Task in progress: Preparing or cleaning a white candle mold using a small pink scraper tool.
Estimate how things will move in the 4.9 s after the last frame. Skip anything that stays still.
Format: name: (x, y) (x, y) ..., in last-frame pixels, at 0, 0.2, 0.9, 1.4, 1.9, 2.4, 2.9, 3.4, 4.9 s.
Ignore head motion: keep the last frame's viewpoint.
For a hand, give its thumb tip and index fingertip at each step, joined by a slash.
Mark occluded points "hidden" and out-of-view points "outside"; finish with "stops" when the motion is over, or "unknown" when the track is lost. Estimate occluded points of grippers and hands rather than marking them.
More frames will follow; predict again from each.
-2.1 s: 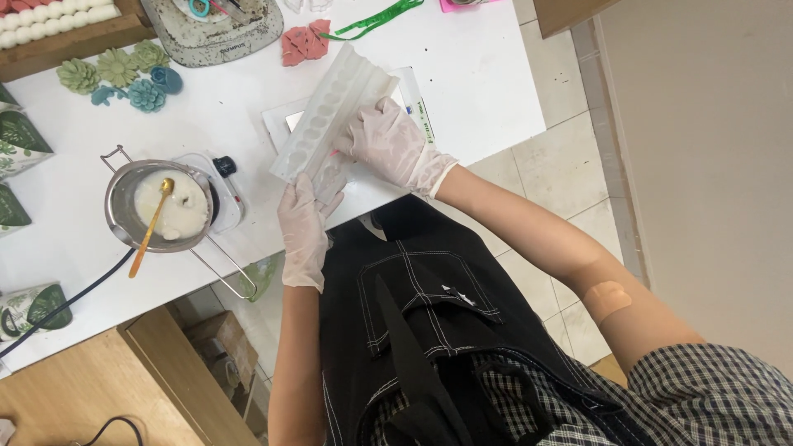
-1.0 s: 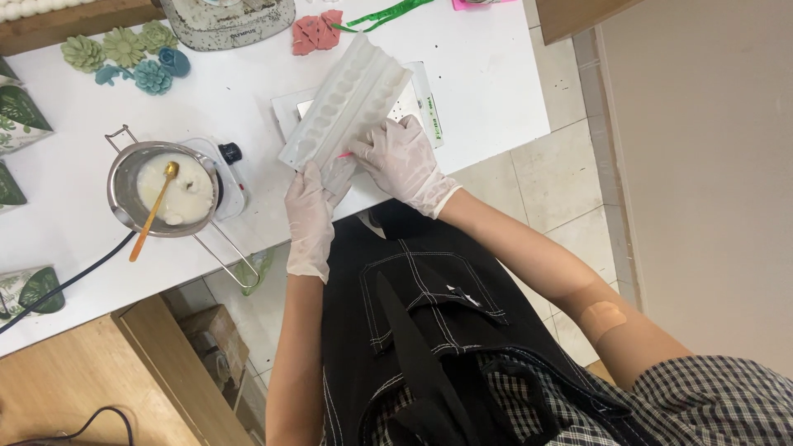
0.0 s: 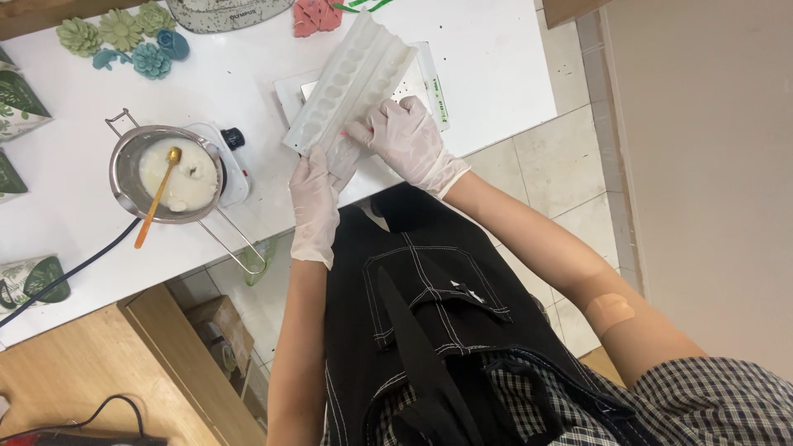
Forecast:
small pink scraper tool: (346, 135) (350, 127) (342, 146) (339, 151) (339, 146) (335, 156) stops
right hand: (369, 134)/(350, 119) (369, 127)/(352, 116) (370, 147)/(350, 136) (359, 155)/(343, 141) (364, 145)/(346, 132) (359, 150)/(339, 143) (361, 153)/(345, 144) (369, 158)/(342, 145) (354, 153)/(342, 145)

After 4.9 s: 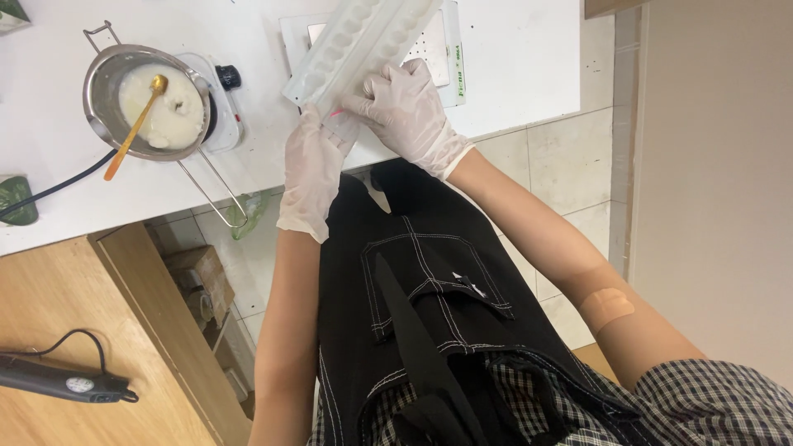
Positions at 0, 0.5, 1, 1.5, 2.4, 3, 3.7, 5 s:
translucent white candle mold: (362, 47) (366, 55) (371, 68) (351, 78) (361, 47) (361, 47) (394, 36) (415, 50)
small pink scraper tool: (337, 113) (337, 128) (342, 140) (338, 136) (276, 135) (238, 134) (384, 84) (371, 94)
steel melting pot with wire handle: (147, 103) (147, 103) (147, 103) (147, 103) (179, 100) (180, 83) (177, 109) (177, 109)
left hand: (304, 106)/(330, 102) (308, 115)/(334, 109) (314, 137)/(333, 121) (302, 148)/(322, 128) (227, 191)/(258, 168) (226, 176)/(261, 161) (316, 191)/(295, 174) (377, 126)/(353, 95)
right hand: (357, 110)/(344, 100) (361, 117)/(342, 112) (372, 130)/(350, 130) (351, 139)/(334, 136) (249, 139)/(214, 123) (284, 142)/(245, 122) (401, 86)/(387, 78) (389, 93)/(377, 85)

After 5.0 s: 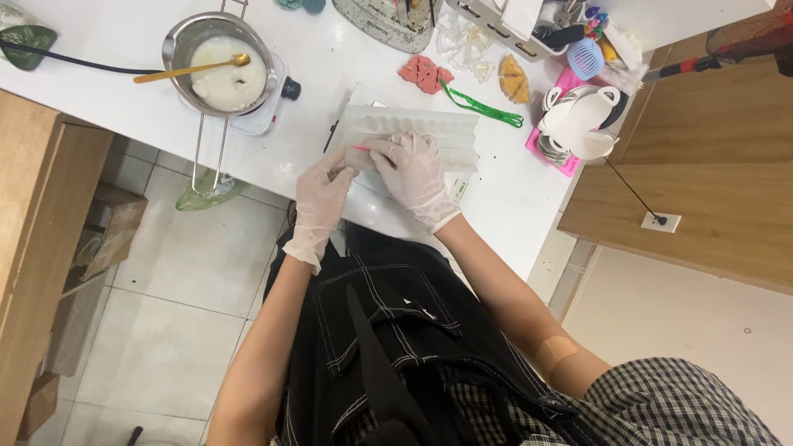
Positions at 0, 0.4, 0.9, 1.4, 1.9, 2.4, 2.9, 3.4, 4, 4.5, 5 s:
translucent white candle mold: (408, 144) (415, 142) (414, 135) (409, 135) (397, 134) (401, 135) (401, 135) (405, 133) (403, 126) (406, 124) (441, 138)
small pink scraper tool: (362, 147) (366, 143) (364, 140) (362, 130) (358, 135) (361, 136) (359, 140) (356, 134) (352, 132) (338, 105) (357, 129)
steel melting pot with wire handle: (219, 64) (219, 64) (219, 64) (219, 64) (219, 64) (219, 64) (219, 64) (219, 64) (219, 64) (219, 64) (256, 68)
left hand: (351, 171)/(350, 142) (353, 164)/(350, 136) (353, 168)/(355, 138) (351, 165)/(350, 139) (348, 160)/(348, 142) (348, 161)/(346, 138) (348, 164)/(346, 142) (344, 160)/(342, 138) (345, 155)/(342, 134) (331, 154)/(329, 137) (241, 143)/(270, 147)
right hand: (374, 156)/(370, 145) (382, 149)/(374, 136) (379, 136)/(373, 127) (378, 125)/(371, 119) (373, 139)/(369, 128) (378, 137)/(372, 129) (374, 137)/(370, 132) (373, 134)/(367, 128) (367, 130)/(363, 127) (358, 111)/(345, 103) (270, 116)/(257, 96)

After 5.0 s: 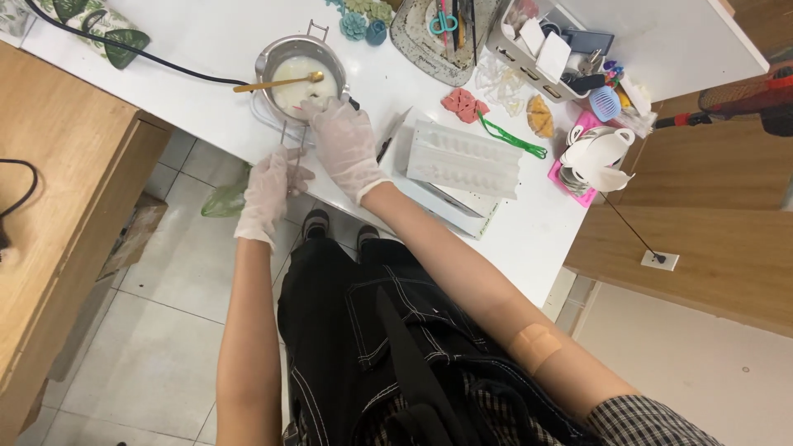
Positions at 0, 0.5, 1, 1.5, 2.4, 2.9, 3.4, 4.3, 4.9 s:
translucent white candle mold: (463, 160) (463, 160) (463, 160) (471, 163) (466, 166) (469, 166) (472, 164) (479, 174) (479, 174)
small pink scraper tool: (395, 144) (408, 165) (419, 185) (433, 181) (423, 167) (437, 165) (445, 174) (319, 127) (324, 134)
steel melting pot with wire handle: (301, 79) (303, 76) (331, 74) (331, 74) (331, 74) (331, 74) (331, 74) (326, 92) (332, 82)
left hand: (279, 147)/(303, 153) (294, 149)/(317, 156) (302, 144)/(284, 130) (408, 166)/(418, 157) (408, 172)/(413, 159) (411, 172)/(417, 152) (426, 170)/(422, 161) (319, 168)/(334, 163) (322, 162)/(335, 156)
right hand: (312, 124)/(303, 104) (323, 161)/(317, 137) (427, 196)/(421, 187) (434, 194)/(440, 178) (425, 187)/(432, 168) (435, 184)/(447, 161) (447, 188)/(456, 172) (334, 155)/(338, 128) (337, 133)/(337, 153)

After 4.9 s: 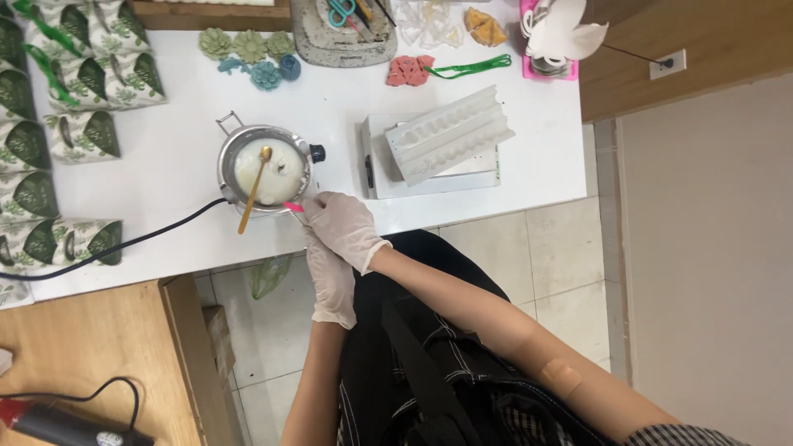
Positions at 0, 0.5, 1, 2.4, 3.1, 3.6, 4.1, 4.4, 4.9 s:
translucent white candle mold: (449, 134) (449, 134) (449, 141) (444, 166) (447, 171) (443, 173) (440, 175) (449, 167) (452, 174)
small pink scraper tool: (294, 207) (379, 208) (455, 151) (485, 111) (468, 113) (473, 103) (475, 97) (476, 93) (476, 105)
steel melting pot with wire handle: (265, 170) (290, 184) stops
left hand: (311, 225)/(317, 207) (283, 235)/(307, 221) (407, 194)/(392, 183) (396, 181)/(397, 173) (434, 114)/(428, 85) (450, 130)/(457, 106) (443, 127)/(451, 98) (446, 127)/(453, 95) (451, 131)/(457, 102)
right hand: (303, 200)/(316, 209) (395, 215)/(385, 217) (475, 159)/(470, 151) (492, 116)/(491, 108) (479, 120)/(475, 112) (484, 112)/(481, 99) (484, 117)/(479, 108) (497, 91)/(492, 88) (491, 103)/(484, 100)

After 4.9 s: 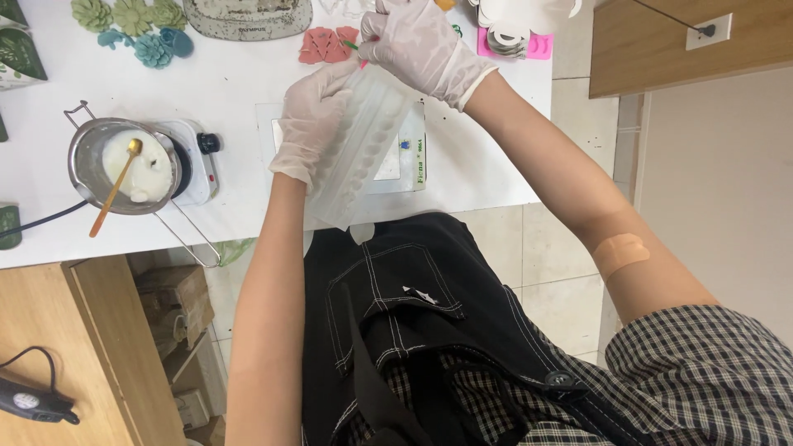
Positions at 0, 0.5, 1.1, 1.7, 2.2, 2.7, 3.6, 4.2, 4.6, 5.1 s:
translucent white candle mold: (357, 146) (355, 152) (356, 154) (353, 149) (350, 153) (350, 156) (353, 156) (354, 157) (351, 158) (340, 164)
small pink scraper tool: (363, 64) (362, 77) (370, 79) (365, 64) (350, 79) (350, 84) (350, 84) (341, 101) (348, 86) (333, 119)
left hand: (345, 96)/(352, 62) (342, 100)/(353, 69) (344, 99)/(353, 67) (341, 98)/(345, 58) (339, 99)/(342, 61) (341, 103)/(344, 66) (350, 102)/(345, 65) (357, 101)/(341, 73) (310, 136)/(272, 99) (311, 204)/(291, 194)
right hand: (380, 62)/(371, 58) (374, 70)/(370, 64) (383, 82)/(377, 73) (378, 59)/(375, 58) (363, 73)/(369, 69) (355, 74)/(355, 68) (358, 78)/(356, 73) (339, 90)/(331, 83) (355, 76)/(356, 70) (342, 105)/(332, 101)

